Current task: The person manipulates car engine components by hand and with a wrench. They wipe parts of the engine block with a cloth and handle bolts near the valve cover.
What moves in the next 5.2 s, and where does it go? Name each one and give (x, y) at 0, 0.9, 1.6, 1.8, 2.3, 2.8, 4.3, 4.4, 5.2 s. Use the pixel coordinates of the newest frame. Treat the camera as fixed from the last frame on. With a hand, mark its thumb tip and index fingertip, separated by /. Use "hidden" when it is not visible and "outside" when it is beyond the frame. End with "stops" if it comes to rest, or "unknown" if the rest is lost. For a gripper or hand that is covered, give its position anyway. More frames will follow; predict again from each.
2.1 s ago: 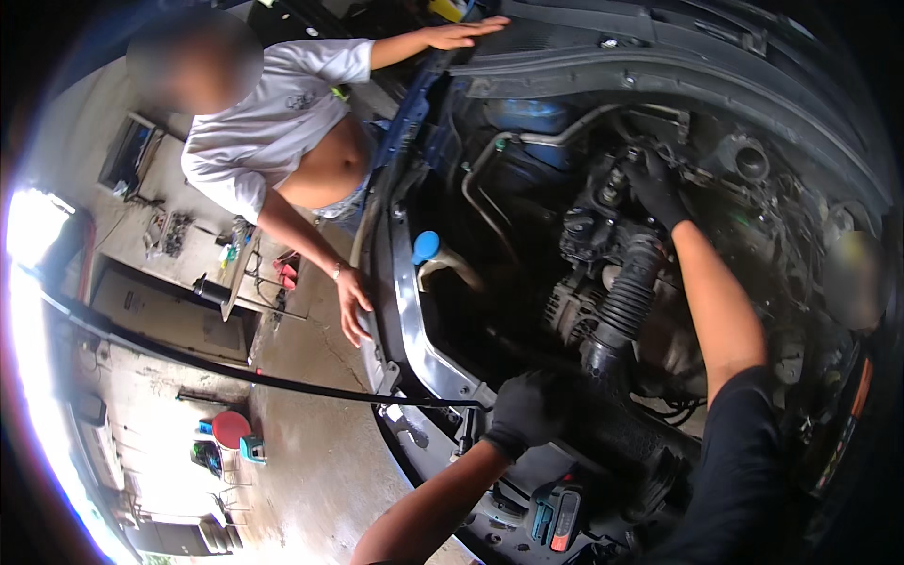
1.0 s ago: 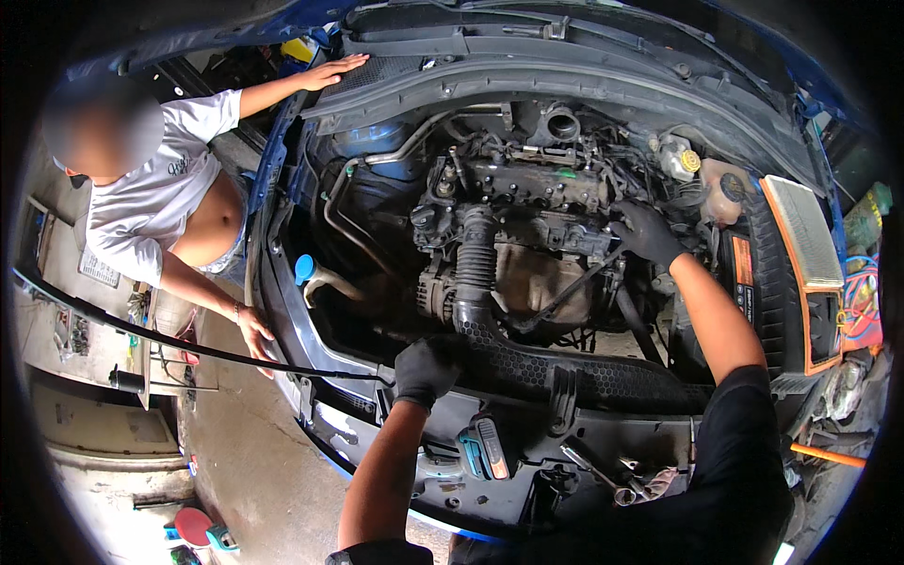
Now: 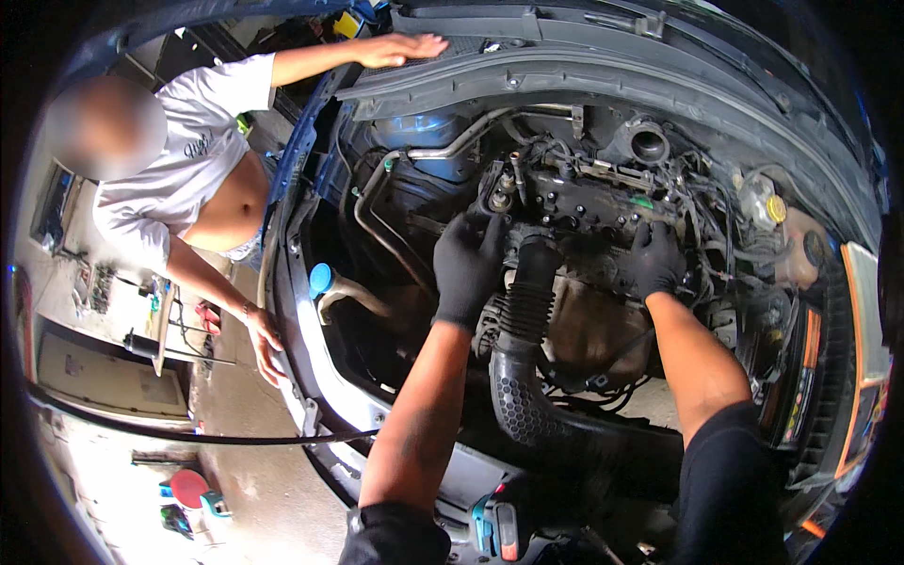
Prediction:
long metal socket extension: (518, 177) (523, 167) (529, 159) (516, 166) hidden hidden hidden hidden hidden
left hand: (504, 224)/(493, 225) (526, 175)/(524, 169) (533, 149)/(530, 147) (516, 142)/(519, 154) (530, 137)/(526, 147) (525, 132)/(535, 146) (514, 133)/(518, 134) (516, 137)/(515, 134) (511, 134)/(509, 115)

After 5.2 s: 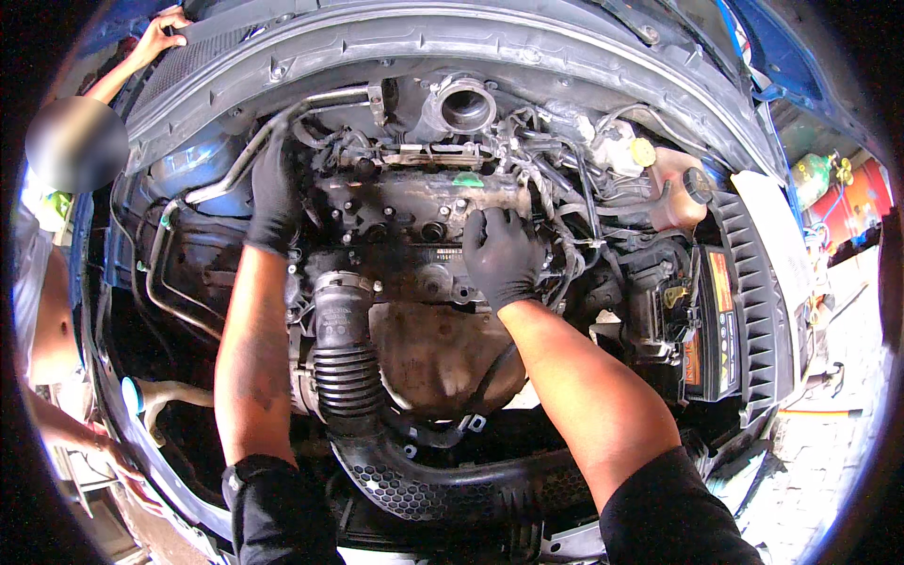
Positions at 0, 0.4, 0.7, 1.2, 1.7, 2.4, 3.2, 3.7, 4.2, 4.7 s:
chrome ratchet wrench: hidden hidden hidden hidden outside outside outside outside (605, 515) (362, 152)
left hand: (297, 133)/(295, 110) (294, 128)/(309, 129) (290, 137)/(298, 119) (299, 133)/(309, 130) (406, 512)/(346, 459) outside outside outside (356, 471)/(345, 469) (363, 498)/(352, 506)
right hand: (482, 215)/(493, 222) (484, 212)/(495, 221) (477, 214)/(489, 224) (468, 216)/(485, 218) (548, 360)/(554, 294) outside outside outside (604, 507)/(565, 489) (309, 114)/(316, 143)

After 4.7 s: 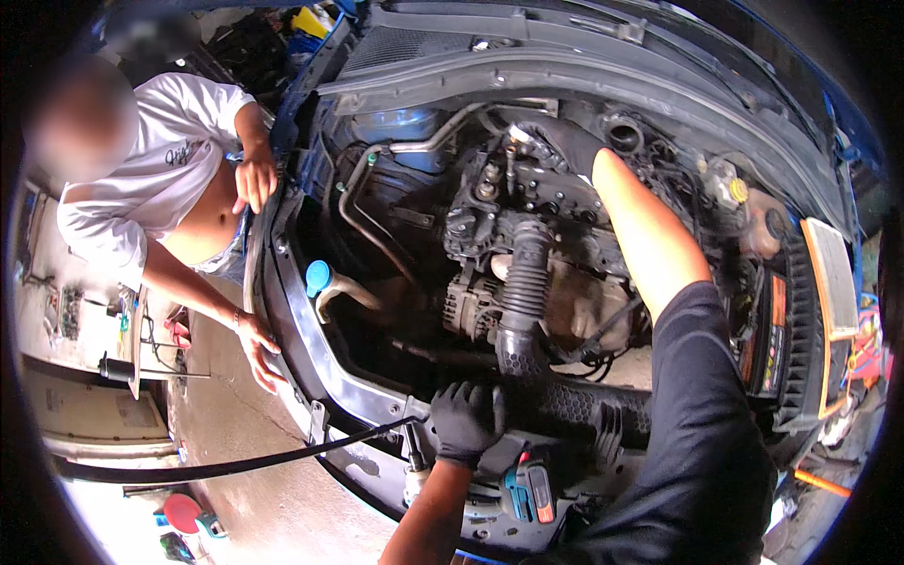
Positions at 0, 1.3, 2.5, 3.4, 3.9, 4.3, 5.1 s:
chrome ratchet wrench: (548, 153) (516, 191) (506, 185) (503, 186) (536, 122) (576, 134) (590, 182)
long metal socket extension: (510, 168) (503, 181) hidden hidden (507, 151) (543, 155) (554, 188)
right hand: (518, 119)/(518, 139) (508, 198)/(505, 200) (503, 188)/(504, 200) (485, 183)/(486, 194) (525, 123)/(522, 133) (575, 138)/(569, 151) (588, 199)/(594, 195)

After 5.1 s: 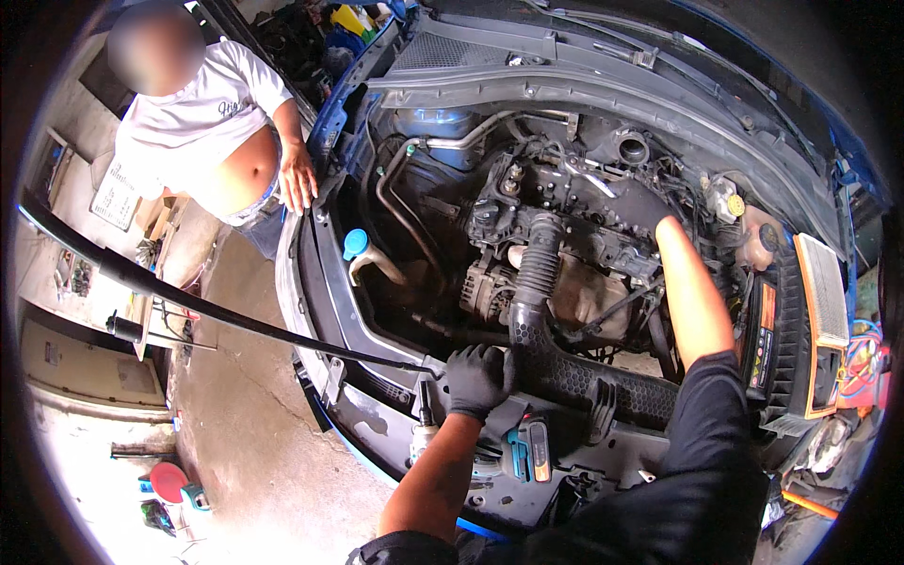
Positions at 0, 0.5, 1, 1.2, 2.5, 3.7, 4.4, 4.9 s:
chrome ratchet wrench: (602, 186) (582, 193) (609, 167) (599, 188) (576, 195) (575, 189) (633, 135) (642, 177)
long metal socket extension: (569, 188) (568, 187) (580, 180) (569, 182) hidden hidden (595, 143) (614, 181)
right hand: (598, 200)/(604, 198) (571, 208)/(568, 196) (616, 183)/(617, 171) (603, 202)/(599, 194) (569, 191)/(567, 199) (561, 189)/(557, 197) (633, 139)/(624, 145) (637, 180)/(633, 188)

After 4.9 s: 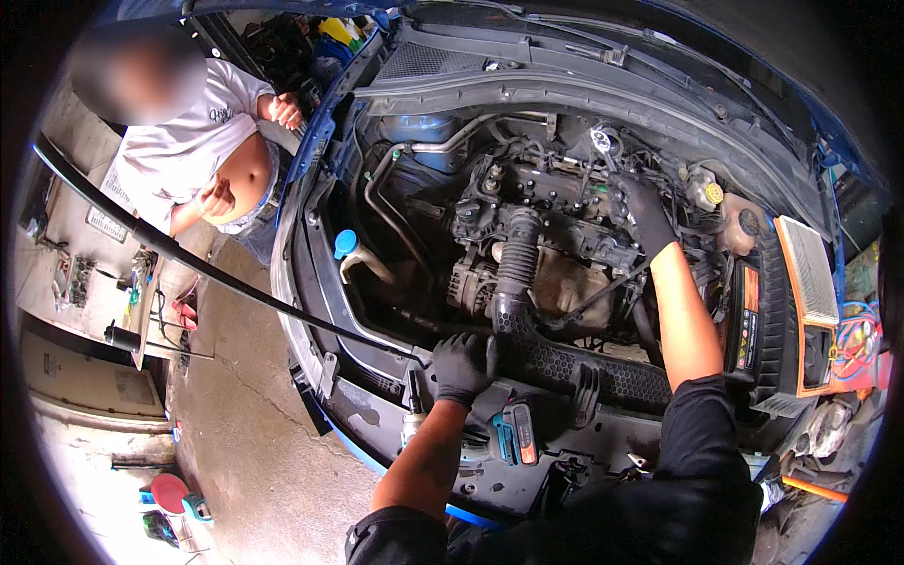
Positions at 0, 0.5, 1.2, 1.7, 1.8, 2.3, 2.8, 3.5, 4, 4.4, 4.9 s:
chrome ratchet wrench: (614, 169) (611, 187) (588, 194) (595, 199) (592, 204) (587, 198) (605, 163) (658, 177) (647, 204) (638, 211) (602, 193)
long metal socket extension: (588, 175) (581, 190) hidden hidden hidden hidden (583, 185) (629, 181) (632, 200) hidden hidden
right hand: (610, 173)/(606, 181) (619, 203)/(619, 199) (563, 189)/(559, 197) (583, 197)/(579, 203) (582, 196)/(578, 203) (577, 190)/(575, 191) (594, 164)/(590, 170) (654, 184)/(649, 183) (637, 213)/(636, 211) (634, 223)/(636, 222) (590, 179)/(586, 188)

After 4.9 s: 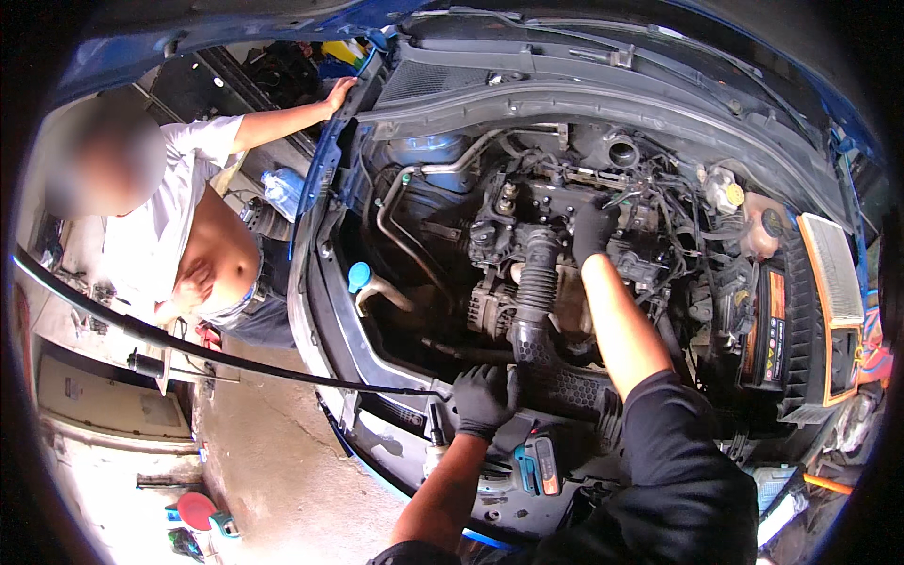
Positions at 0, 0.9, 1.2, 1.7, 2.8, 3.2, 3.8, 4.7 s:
chrome ratchet wrench: (612, 205) (663, 220) (681, 225) (669, 246) (677, 214) (658, 224) (637, 218) (633, 202)
right hand: (598, 191)/(595, 201) (625, 189)/(639, 189) (636, 203)/(638, 194) (634, 199)/(635, 198) (679, 230)/(688, 232) (665, 245)/(662, 254) (623, 220)/(621, 223) (606, 211)/(604, 212)

